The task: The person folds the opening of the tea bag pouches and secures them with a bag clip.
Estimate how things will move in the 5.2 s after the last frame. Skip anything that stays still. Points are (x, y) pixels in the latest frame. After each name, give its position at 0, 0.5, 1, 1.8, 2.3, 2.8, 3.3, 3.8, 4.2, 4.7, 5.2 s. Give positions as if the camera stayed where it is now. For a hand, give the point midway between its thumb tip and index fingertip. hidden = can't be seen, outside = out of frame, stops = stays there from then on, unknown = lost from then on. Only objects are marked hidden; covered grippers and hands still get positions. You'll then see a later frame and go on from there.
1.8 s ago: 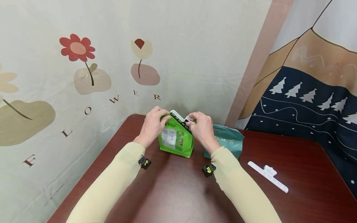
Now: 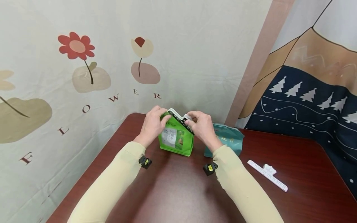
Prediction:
bright green tea pouch: (176, 137) (179, 137) (181, 136) (177, 128) stops
left hand: (165, 114) (165, 114) (164, 113) (169, 112) (180, 117) (191, 121) (200, 126) (205, 128) (207, 128) (208, 128) (211, 127)
right hand: (181, 119) (186, 122) (192, 126) (203, 130) (211, 133) (219, 135) (227, 134) (233, 134) (237, 133) (235, 133) (234, 133)

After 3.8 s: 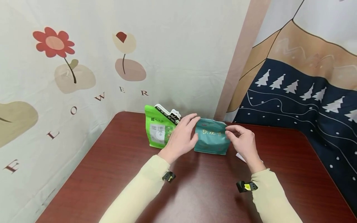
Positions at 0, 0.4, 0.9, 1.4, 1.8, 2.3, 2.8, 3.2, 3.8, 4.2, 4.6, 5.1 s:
left hand: (193, 125) (195, 126) (196, 125) (199, 124) (203, 122) (207, 122) (211, 122) (211, 123) stops

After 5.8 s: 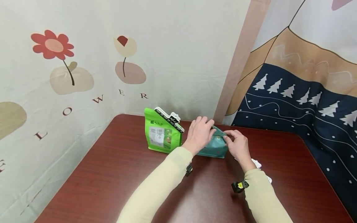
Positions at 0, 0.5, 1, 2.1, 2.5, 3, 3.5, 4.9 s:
lavender bag clip: (258, 165) (258, 165) (258, 165) (258, 165) (258, 165) (258, 165) (258, 165) (250, 163)
right hand: (220, 135) (220, 135) (220, 135) (225, 136) (228, 141) (237, 148) (243, 154) (251, 163)

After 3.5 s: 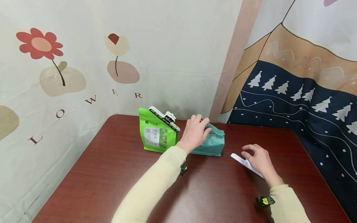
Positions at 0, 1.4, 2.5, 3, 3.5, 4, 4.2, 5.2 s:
lavender bag clip: (245, 164) (247, 163) (247, 164) (246, 162) (245, 159) (245, 156) (244, 154) (243, 147)
right hand: (239, 152) (247, 161) (245, 162) (244, 160) (244, 156) (243, 153) (243, 151) (243, 143)

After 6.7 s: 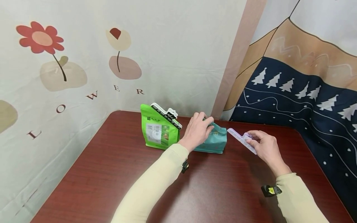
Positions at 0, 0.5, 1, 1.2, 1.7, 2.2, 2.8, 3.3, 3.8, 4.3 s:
lavender bag clip: (244, 140) (243, 140) (241, 140) (240, 139) (239, 138) (238, 137) (235, 136) (231, 135) (229, 133) (228, 133)
right hand: (243, 137) (243, 136) (241, 135) (241, 135) (240, 135) (238, 134) (235, 133) (232, 132) (230, 131) (229, 130)

